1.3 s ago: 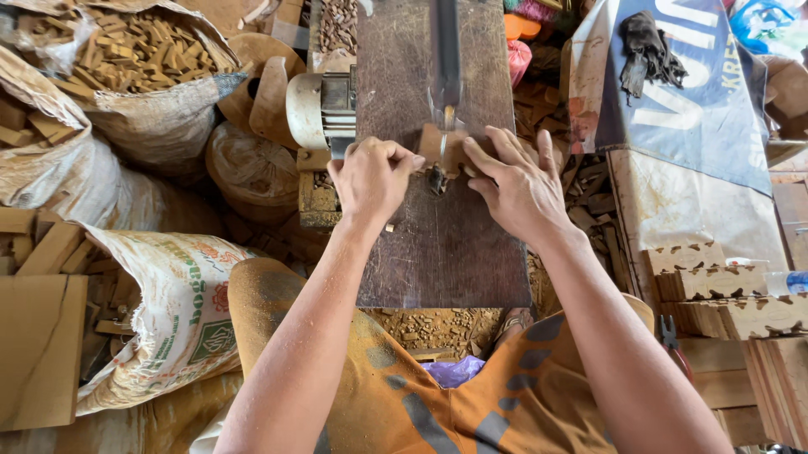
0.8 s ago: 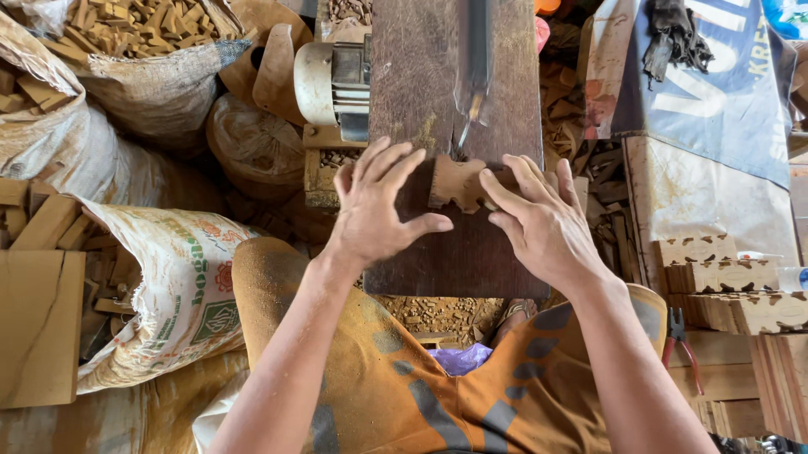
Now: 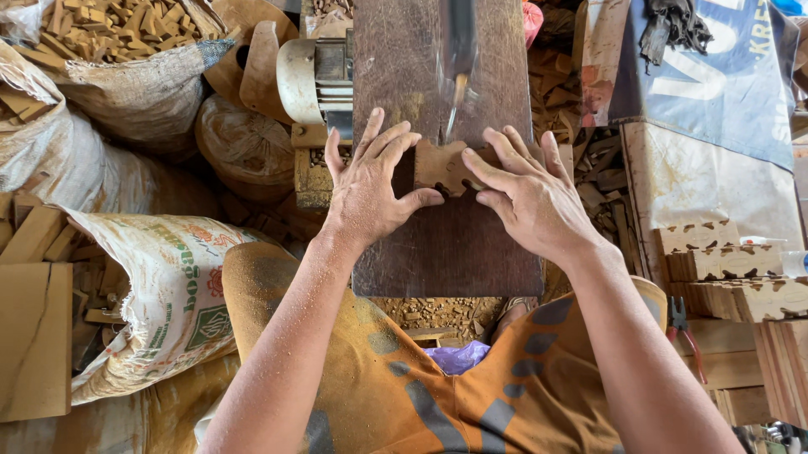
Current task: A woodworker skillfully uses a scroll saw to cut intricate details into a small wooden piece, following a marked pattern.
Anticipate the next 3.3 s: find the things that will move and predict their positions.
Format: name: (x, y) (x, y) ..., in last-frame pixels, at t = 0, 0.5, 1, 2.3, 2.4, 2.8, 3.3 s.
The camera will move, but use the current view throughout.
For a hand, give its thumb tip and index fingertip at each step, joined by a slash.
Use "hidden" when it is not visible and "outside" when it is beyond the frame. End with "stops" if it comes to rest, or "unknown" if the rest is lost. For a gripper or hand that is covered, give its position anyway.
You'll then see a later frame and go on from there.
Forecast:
brown wooden piece with scalloped cutouts: (457, 166) (456, 159) (469, 134) (451, 116) (451, 107) (416, 97) (413, 111)
left hand: (449, 196)/(418, 141) (451, 193)/(416, 149) (451, 200)/(419, 158) (434, 128)/(398, 75) (438, 129)/(395, 74) (435, 134)/(391, 52) (429, 137)/(415, 77)
right hand: (476, 195)/(462, 149) (437, 186)/(460, 142) (433, 181)/(454, 123) (410, 180)/(484, 126) (422, 164)/(479, 124) (435, 165)/(464, 103) (442, 166)/(438, 108)

